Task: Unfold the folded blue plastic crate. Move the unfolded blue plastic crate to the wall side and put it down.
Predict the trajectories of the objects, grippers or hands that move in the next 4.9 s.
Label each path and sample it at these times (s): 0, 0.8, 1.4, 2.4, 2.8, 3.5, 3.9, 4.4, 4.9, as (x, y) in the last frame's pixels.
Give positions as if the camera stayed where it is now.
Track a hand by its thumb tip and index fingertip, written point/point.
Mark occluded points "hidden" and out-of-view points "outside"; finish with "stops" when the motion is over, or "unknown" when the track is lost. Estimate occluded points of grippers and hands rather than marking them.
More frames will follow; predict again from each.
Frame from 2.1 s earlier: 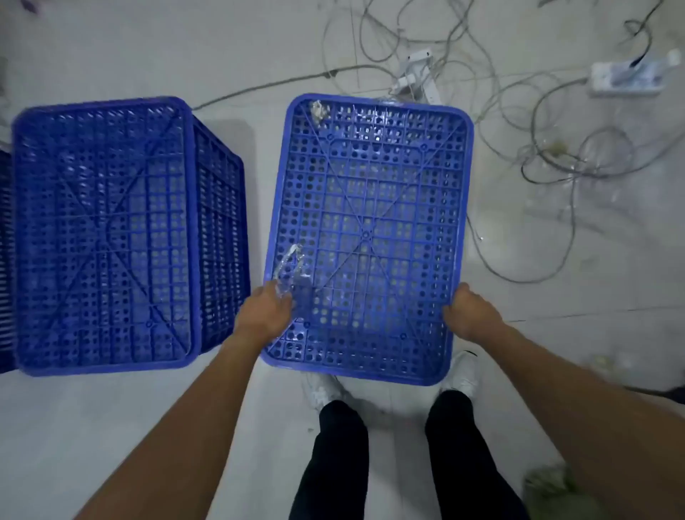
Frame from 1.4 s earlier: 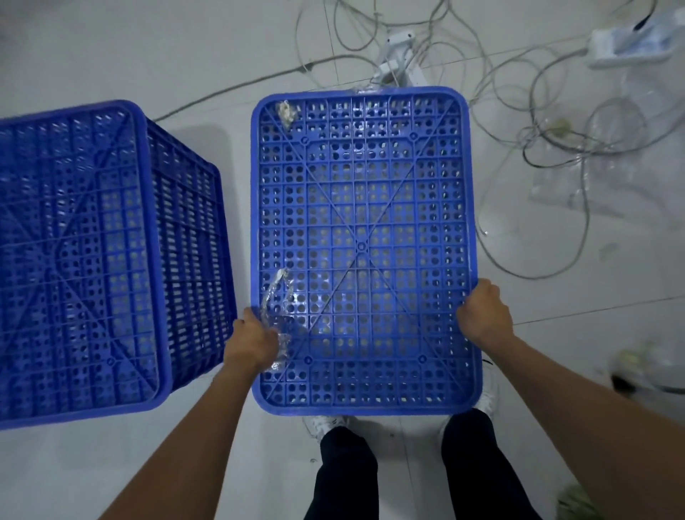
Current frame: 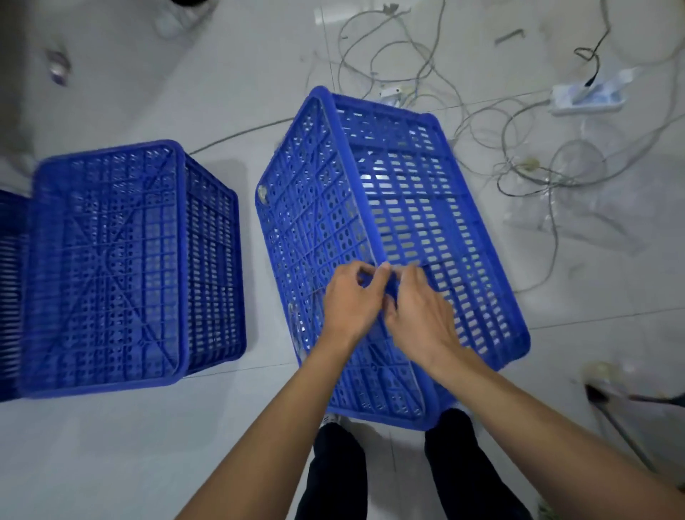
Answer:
blue plastic crate: (385, 252) (347, 265) (361, 245) (366, 245) (358, 242) (329, 252) (308, 266) (314, 265) (313, 263)
left hand: (386, 263)/(381, 278) (287, 306)/(274, 302) (292, 278)/(286, 280) (287, 315)/(286, 302) (308, 295)/(297, 274) (258, 296)/(245, 289) (230, 318)/(218, 316) (241, 334)/(234, 335) (229, 292)/(223, 287)
right hand: (387, 291)/(397, 275) (424, 261)/(444, 287) (431, 265)/(433, 293) (430, 271)/(434, 299) (396, 281)/(387, 298) (383, 312)/(398, 303) (421, 319)/(435, 307) (424, 302)/(432, 304) (393, 251)/(409, 241)

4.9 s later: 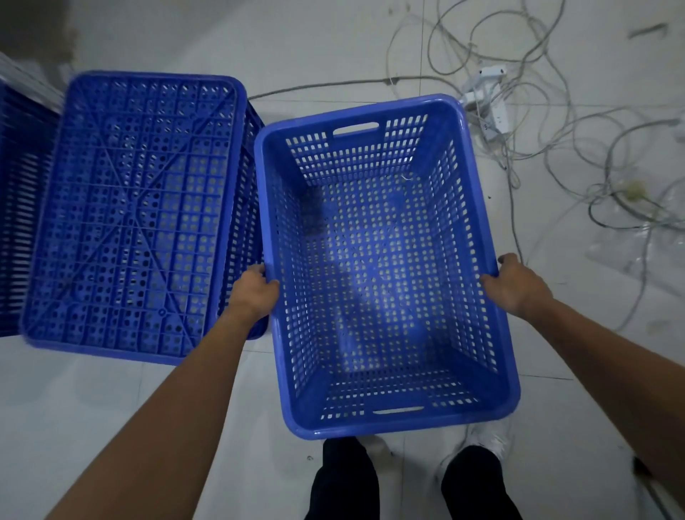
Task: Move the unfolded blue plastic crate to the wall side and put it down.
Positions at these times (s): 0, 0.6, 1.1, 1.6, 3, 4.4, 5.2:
blue plastic crate: (380, 266) (383, 270) (409, 315) outside outside outside outside
left hand: (275, 279)/(267, 269) (273, 291)/(265, 267) (257, 289)/(241, 277) outside unknown
right hand: (482, 274)/(501, 264) (482, 271)/(496, 257) (557, 272)/(575, 266) outside unknown

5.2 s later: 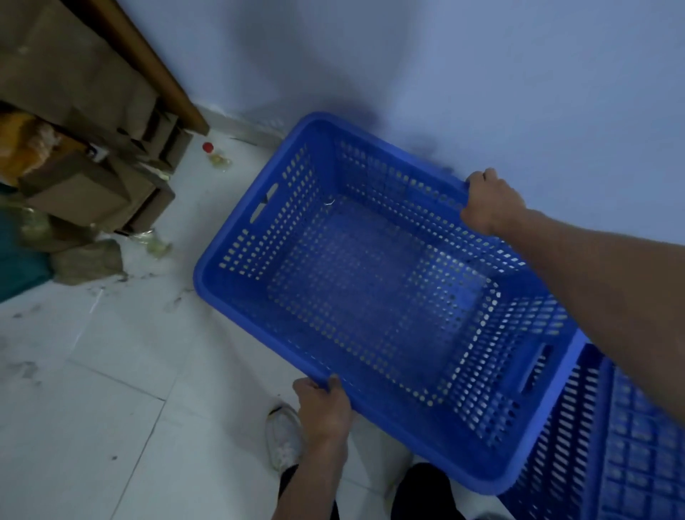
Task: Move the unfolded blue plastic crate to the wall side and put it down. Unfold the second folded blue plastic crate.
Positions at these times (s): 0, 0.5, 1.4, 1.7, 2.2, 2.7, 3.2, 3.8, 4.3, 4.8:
blue plastic crate: (385, 295) (379, 289) (377, 271) (378, 267) (371, 237) (368, 237) (425, 207) stops
left hand: (333, 374)/(323, 381) (349, 365)/(334, 374) (341, 376)/(322, 348) (337, 369)/(320, 344) (327, 332)/(311, 318) (333, 342)/(323, 320) outside/(440, 457) unknown
right hand: (466, 208)/(475, 186) (449, 224)/(452, 185) (418, 431)/(414, 398) (441, 443)/(431, 421) (402, 361)/(411, 351) (447, 380)/(449, 367) outside unknown

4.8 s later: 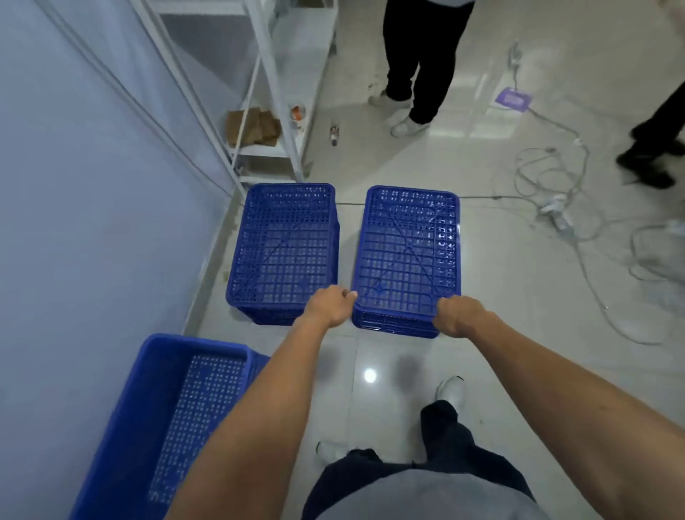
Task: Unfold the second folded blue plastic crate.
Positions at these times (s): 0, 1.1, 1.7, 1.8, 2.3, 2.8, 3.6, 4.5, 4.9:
blue plastic crate: (407, 257) (407, 257) (409, 247) (408, 249) (406, 250) (416, 256) (452, 264) (456, 250) (445, 243)
left hand: (353, 292)/(345, 308) (399, 244)/(390, 252) (372, 267)/(364, 260) (368, 269)/(359, 258) (360, 270)/(354, 255) (367, 276)/(361, 261) (402, 280)/(397, 264) (435, 261)/(435, 260) (441, 251)/(434, 253)
right hand: (438, 317)/(443, 315) (490, 269)/(493, 274) (457, 270)/(460, 267) (457, 270)/(461, 266) (456, 275)/(462, 273) (464, 278)/(471, 276) (501, 289)/(505, 291) (478, 260)/(484, 262) (445, 254)/(442, 254)

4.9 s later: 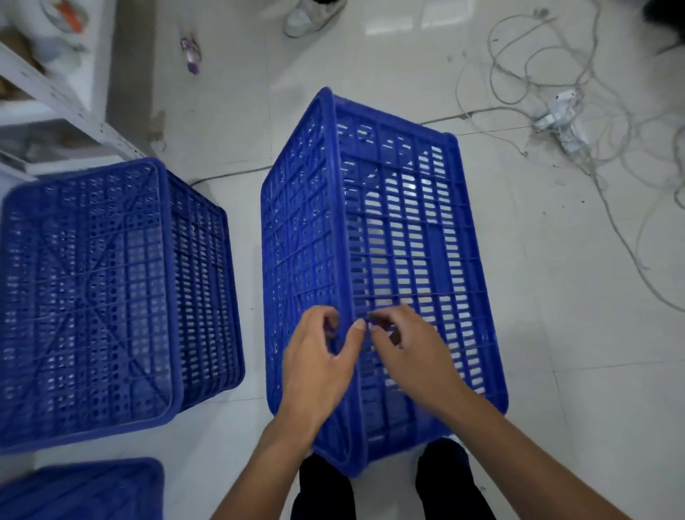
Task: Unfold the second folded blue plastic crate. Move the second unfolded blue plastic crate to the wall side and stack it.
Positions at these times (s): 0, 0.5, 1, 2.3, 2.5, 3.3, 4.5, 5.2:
blue plastic crate: (375, 273) (304, 288) (307, 284) (416, 262) (393, 268) (318, 293) (319, 287) (328, 321)
left hand: (360, 321)/(345, 321) (231, 338)/(218, 335) (234, 355)/(224, 331) (330, 351)/(319, 313) (320, 364)/(304, 349) (255, 352)/(245, 346) (235, 323)/(225, 326) (143, 356)/(127, 370)
right hand: (371, 320)/(368, 309) (386, 325)/(412, 324) (385, 313)/(391, 346) (479, 331)/(501, 363) (432, 341)/(442, 360) (268, 379)/(279, 380) (409, 271)/(415, 266) (470, 243)/(487, 251)

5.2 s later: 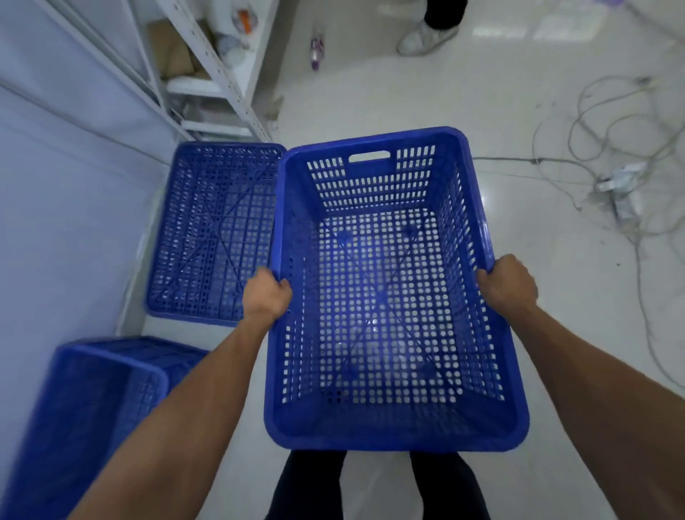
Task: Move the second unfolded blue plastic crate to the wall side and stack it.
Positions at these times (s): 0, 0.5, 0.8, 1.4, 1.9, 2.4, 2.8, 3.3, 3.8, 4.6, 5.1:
blue plastic crate: (387, 292) (389, 373) (321, 471) outside outside outside outside outside outside outside outside
left hand: (284, 281)/(274, 286) (214, 376)/(197, 393) outside outside outside outside outside outside outside outside outside
right hand: (483, 273)/(493, 280) (522, 281)/(540, 282) (426, 332)/(455, 324) outside outside outside outside outside outside (50, 480)/(42, 485) (23, 470)/(18, 475)

